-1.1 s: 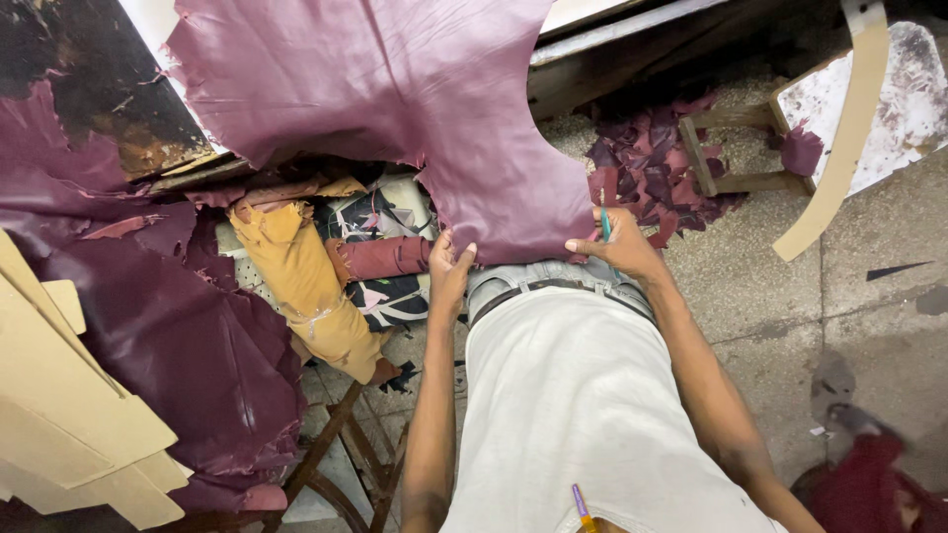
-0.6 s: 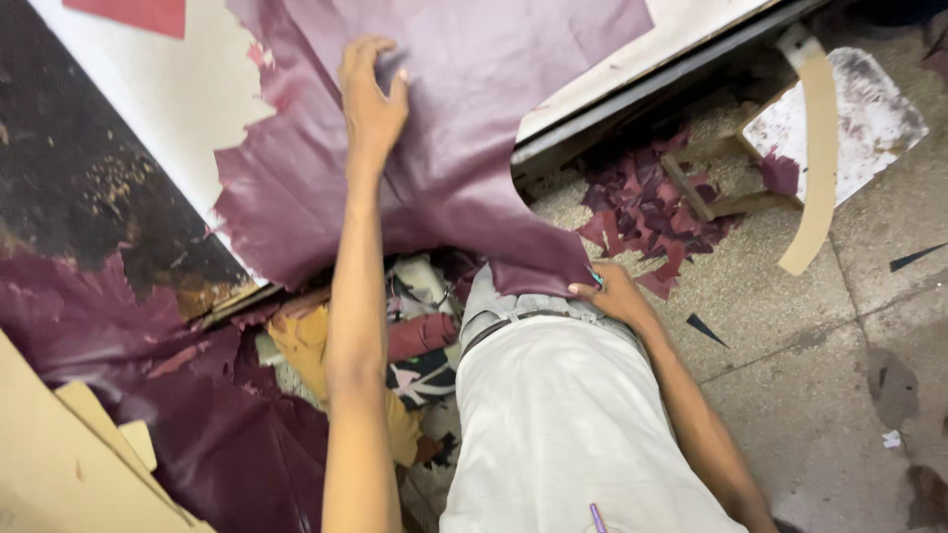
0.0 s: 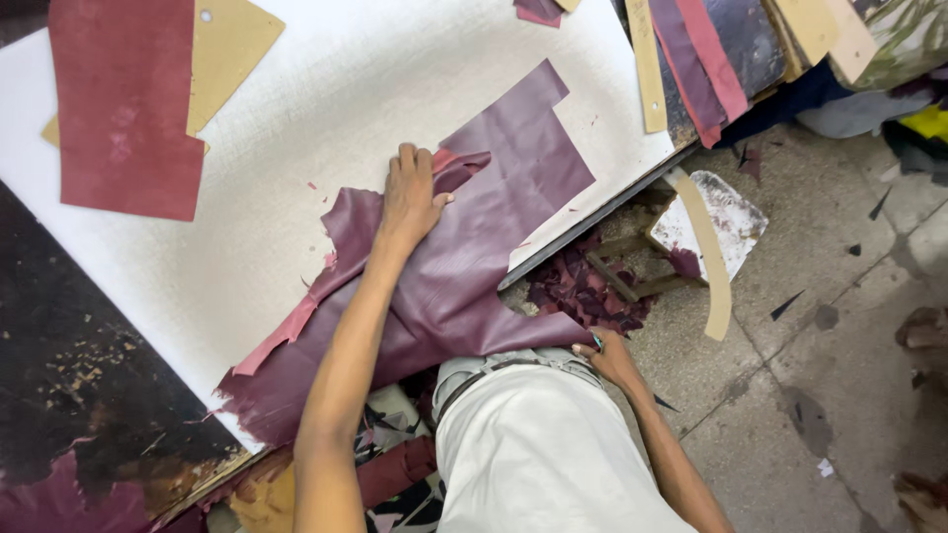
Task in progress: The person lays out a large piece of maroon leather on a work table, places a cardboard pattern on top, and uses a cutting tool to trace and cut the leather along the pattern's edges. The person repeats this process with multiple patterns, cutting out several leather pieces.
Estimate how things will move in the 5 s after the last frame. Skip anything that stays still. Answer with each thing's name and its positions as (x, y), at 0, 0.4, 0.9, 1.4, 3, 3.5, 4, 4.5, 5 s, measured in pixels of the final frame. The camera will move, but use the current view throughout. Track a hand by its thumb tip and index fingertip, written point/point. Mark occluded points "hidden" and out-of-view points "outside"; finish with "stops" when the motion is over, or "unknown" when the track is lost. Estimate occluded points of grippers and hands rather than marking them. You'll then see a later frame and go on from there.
large maroon leather piece: (437, 266) (440, 329) (333, 275) (349, 260) (318, 265) (318, 265) (318, 265) (331, 274) (445, 422)
teal cutting knife: (597, 341) (649, 296) (493, 108) (531, 136) (355, 47) (334, 89) (310, 135) (286, 184) (559, 282)
left hand: (453, 197)/(430, 171) (389, 403)/(403, 354) (197, 289)/(108, 247) (357, 261)/(313, 244) (412, 297)/(371, 286) (425, 307)/(388, 279) (343, 327)/(305, 329) (276, 388)/(302, 381) outside
right hand: (568, 343)/(572, 329) (618, 294)/(617, 286) (474, 129)/(491, 117) (495, 127)/(506, 129) (320, 53)/(347, 50) unknown

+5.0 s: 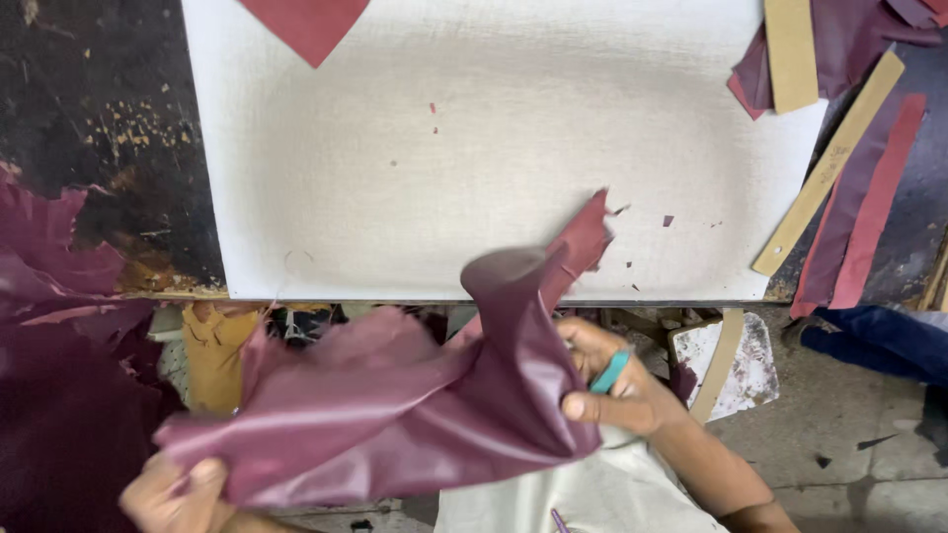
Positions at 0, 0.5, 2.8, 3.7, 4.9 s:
large maroon leather piece: (422, 407) (461, 156) (493, 203) stops
teal cutting knife: (609, 372) (631, 282) (686, 246) (640, 271) hidden
left hand: (191, 456)/(209, 432) (342, 140)/(295, 70) (863, 507)/outside (495, 214)/(476, 175) unknown
right hand: (562, 404)/(531, 344) (618, 248)/(670, 218) (670, 226)/(695, 255) (638, 227)/(611, 232) unknown

